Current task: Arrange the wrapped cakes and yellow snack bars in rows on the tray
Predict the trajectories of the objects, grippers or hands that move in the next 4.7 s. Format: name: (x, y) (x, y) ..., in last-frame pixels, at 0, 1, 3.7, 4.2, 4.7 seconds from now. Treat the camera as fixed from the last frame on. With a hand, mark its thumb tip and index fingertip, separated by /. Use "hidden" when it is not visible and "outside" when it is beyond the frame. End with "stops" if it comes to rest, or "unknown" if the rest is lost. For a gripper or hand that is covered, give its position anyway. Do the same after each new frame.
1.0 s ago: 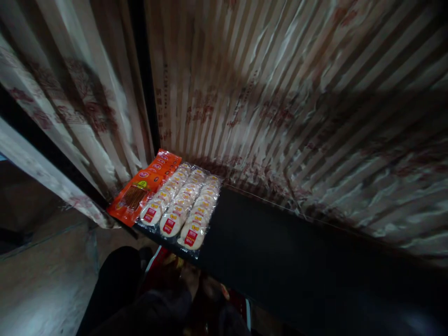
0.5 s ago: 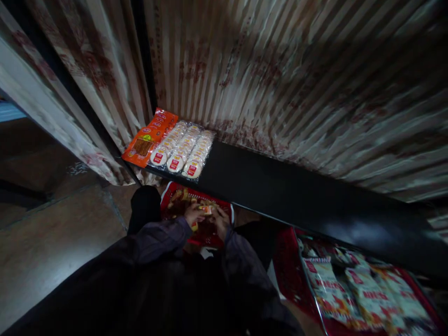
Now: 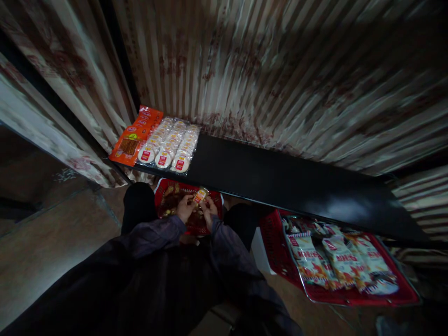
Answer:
small yellow wrapped snack bar: (200, 196) (211, 154) (205, 134) stops
left hand: (196, 203)/(196, 199) (209, 160)/(207, 158) (212, 143)/(215, 139) (212, 141)/(214, 136) (209, 159)/(210, 158)
right hand: (200, 200)/(202, 197) (210, 163)/(214, 157) unknown

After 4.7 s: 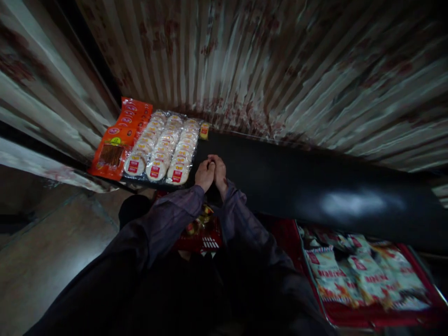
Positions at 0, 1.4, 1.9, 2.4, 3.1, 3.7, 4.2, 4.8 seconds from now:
small yellow wrapped snack bar: hidden (191, 222) (184, 227) (186, 225) (194, 212) (203, 190) (207, 176) (206, 163)
left hand: (211, 165)/(212, 162) (190, 228)/(189, 220) (186, 226)/(188, 224) (182, 222)/(187, 221) (191, 222)/(190, 216) (196, 201)/(198, 194) (202, 189)/(203, 179) (205, 175)/(207, 169)
right hand: (212, 165)/(207, 159) (193, 224)/(194, 221) (189, 226)/(189, 225) (191, 226)/(190, 223) (194, 222)/(195, 213) (204, 198)/(209, 187) (206, 183)/(211, 174) (206, 170)/(211, 163)

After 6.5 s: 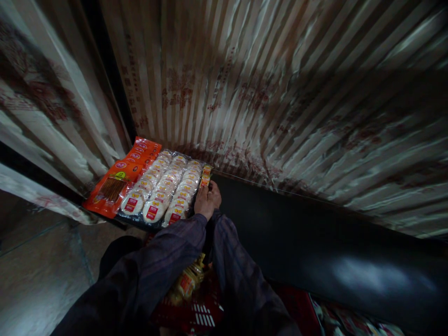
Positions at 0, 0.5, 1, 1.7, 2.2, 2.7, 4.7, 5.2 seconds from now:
small yellow wrapped snack bar: hidden hidden hidden hidden (176, 246) (184, 262) (171, 278) (179, 264)

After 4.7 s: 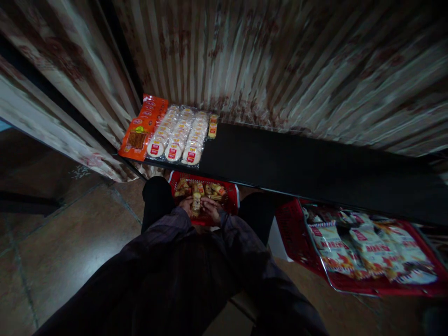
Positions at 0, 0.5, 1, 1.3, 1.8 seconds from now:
small yellow wrapped snack bar: (196, 202) (200, 191) (206, 190) (212, 174) (215, 156)
left hand: (197, 201)/(198, 198) (203, 197)/(202, 195) (202, 191)/(204, 187) (205, 179)/(209, 174) (215, 162)/(215, 157)

